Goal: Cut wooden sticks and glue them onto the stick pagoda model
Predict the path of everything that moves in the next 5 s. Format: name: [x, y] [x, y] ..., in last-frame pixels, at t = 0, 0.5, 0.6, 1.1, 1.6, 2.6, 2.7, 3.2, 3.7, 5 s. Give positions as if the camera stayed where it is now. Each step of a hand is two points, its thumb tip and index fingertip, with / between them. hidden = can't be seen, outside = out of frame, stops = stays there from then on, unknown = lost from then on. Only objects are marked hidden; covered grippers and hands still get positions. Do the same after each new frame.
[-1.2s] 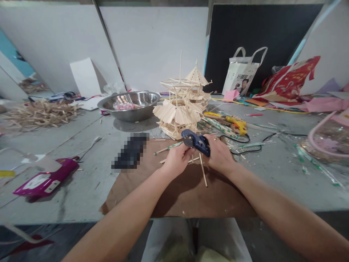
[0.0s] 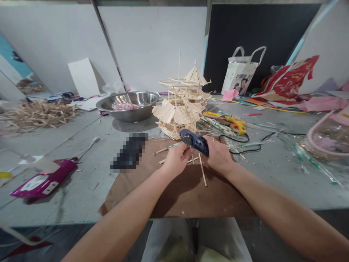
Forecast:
dark blue cutting shears: [196, 142] [196, 141] [196, 141] [196, 142] [195, 141] [196, 141] [196, 141] [197, 141] [208, 130] [209, 131]
thin wooden stick: [192, 154] [191, 153] [191, 153] [191, 153] [192, 155] [192, 155] [192, 155] [190, 155] [190, 151] [187, 149]
right hand: [204, 151]/[202, 138] [202, 151]/[201, 137] [202, 151]/[201, 137] [203, 152]/[202, 142] [204, 152]/[202, 144] [205, 151]/[204, 143] [205, 152]/[204, 144] [205, 152]/[205, 143] [215, 142]/[217, 126] [223, 140]/[215, 126]

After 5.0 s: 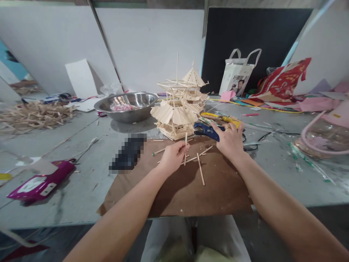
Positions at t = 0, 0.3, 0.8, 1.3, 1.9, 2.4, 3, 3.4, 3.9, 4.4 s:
dark blue cutting shears: [207, 131] [209, 128] [197, 141] stops
thin wooden stick: [185, 149] [186, 149] [190, 152] [190, 153] [190, 153] [190, 154] [192, 154] stops
left hand: [190, 147]/[190, 150] [190, 148]/[190, 150] [192, 151]/[191, 154] [191, 151]/[191, 155] [191, 151]/[190, 156] [192, 152]/[190, 157] [193, 151]/[190, 158] [193, 152]/[191, 157] [194, 152]/[192, 157] [195, 152]/[193, 157]
right hand: [221, 140]/[213, 126] [218, 140]/[216, 121] [202, 151]/[199, 133] [200, 151]/[199, 137] [201, 152]/[199, 139] [202, 152]/[200, 141] [202, 151]/[201, 141] stops

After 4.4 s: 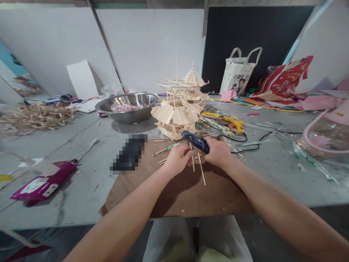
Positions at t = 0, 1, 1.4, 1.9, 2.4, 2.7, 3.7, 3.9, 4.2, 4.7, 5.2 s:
dark blue cutting shears: [196, 142] [197, 142] [197, 142] [202, 137] [199, 140] stops
right hand: [204, 151]/[203, 143] [203, 151]/[202, 142] [203, 152]/[203, 146] [206, 146]/[206, 134] [204, 149]/[203, 136] [205, 148]/[205, 135] [208, 148]/[207, 142] [207, 149]/[207, 142] [206, 150]/[206, 142] [206, 149]/[204, 138] [207, 149]/[206, 138]

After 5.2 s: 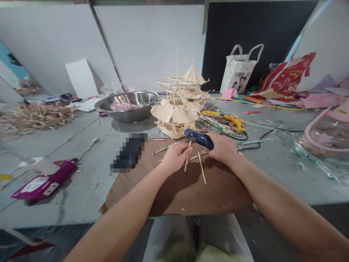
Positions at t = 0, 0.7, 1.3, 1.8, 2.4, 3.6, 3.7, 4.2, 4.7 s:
dark blue cutting shears: [201, 139] [200, 138] [211, 128] [209, 129] [205, 134] [202, 137] stops
thin wooden stick: [188, 156] [186, 155] [194, 156] [198, 168] [190, 163] [192, 163] [191, 164] [202, 168] [202, 168]
left hand: [194, 149]/[191, 159] [192, 148]/[193, 152] [197, 157]/[196, 160] [191, 154]/[191, 156] [185, 159]/[184, 160] [190, 158]/[189, 160] [192, 160]/[191, 162] [201, 164]/[196, 167] [200, 162]/[196, 165]
right hand: [208, 147]/[206, 137] [207, 147]/[209, 141] [212, 138]/[214, 132] [211, 140]/[213, 131] [209, 143]/[208, 135] [208, 145]/[206, 135] stops

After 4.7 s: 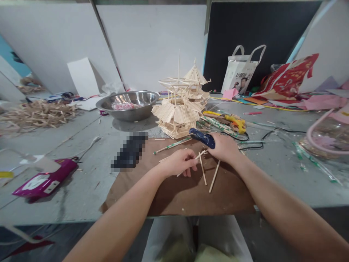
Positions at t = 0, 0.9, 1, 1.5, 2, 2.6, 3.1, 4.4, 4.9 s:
dark blue cutting shears: [203, 138] [201, 137] [201, 138] [201, 137] [202, 137] [207, 133] [202, 138] [214, 128] [234, 119]
thin wooden stick: [215, 176] [222, 179] [223, 180] [209, 173] [199, 163] [201, 166] stops
thin wooden stick: [203, 169] [203, 169] [203, 169] [203, 163] [194, 160] [196, 168] stops
thin wooden stick: [191, 163] [216, 187] [219, 188] [216, 187] [210, 181] [183, 141] [184, 147] [190, 169] [190, 169]
left hand: [201, 162]/[196, 165] [219, 199]/[221, 184] [221, 201]/[227, 185] [218, 198]/[213, 186] [207, 184]/[208, 181] [188, 140]/[192, 145] [192, 143]/[192, 149] [190, 155]/[190, 156] [178, 152]/[180, 152]
right hand: [210, 147]/[210, 137] [206, 145]/[207, 133] [206, 146]/[207, 134] [206, 146]/[207, 134] [208, 145]/[208, 134] [209, 143]/[209, 129] [205, 147]/[206, 132] [214, 138]/[216, 126] [225, 129]/[228, 126]

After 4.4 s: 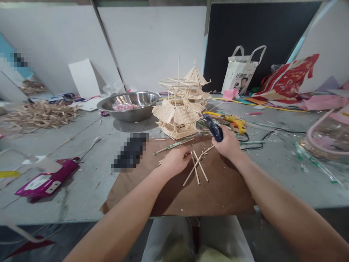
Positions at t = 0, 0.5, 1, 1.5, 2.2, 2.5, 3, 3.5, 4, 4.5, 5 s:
dark blue cutting shears: [214, 128] [234, 119] [224, 124] [220, 126] [204, 134] [202, 137] [202, 138] [201, 138] [201, 138] [200, 139] [212, 129]
thin wooden stick: [174, 157] [174, 157] [177, 154] [181, 150] [187, 143] [185, 147] [185, 148] [185, 149] [186, 149] [185, 149] [186, 146]
left hand: [190, 155]/[190, 156] [178, 153]/[180, 153] [174, 157]/[177, 157] [176, 158]/[179, 155] [191, 142]/[192, 143] stops
right hand: [214, 138]/[216, 127] [225, 129]/[228, 127] [219, 134]/[222, 125] [217, 136]/[219, 124] [209, 144]/[208, 130] [206, 146]/[205, 132] [206, 146]/[207, 132] [207, 147]/[208, 136] [207, 147]/[208, 138] [207, 149]/[208, 142] [214, 139]/[217, 125]

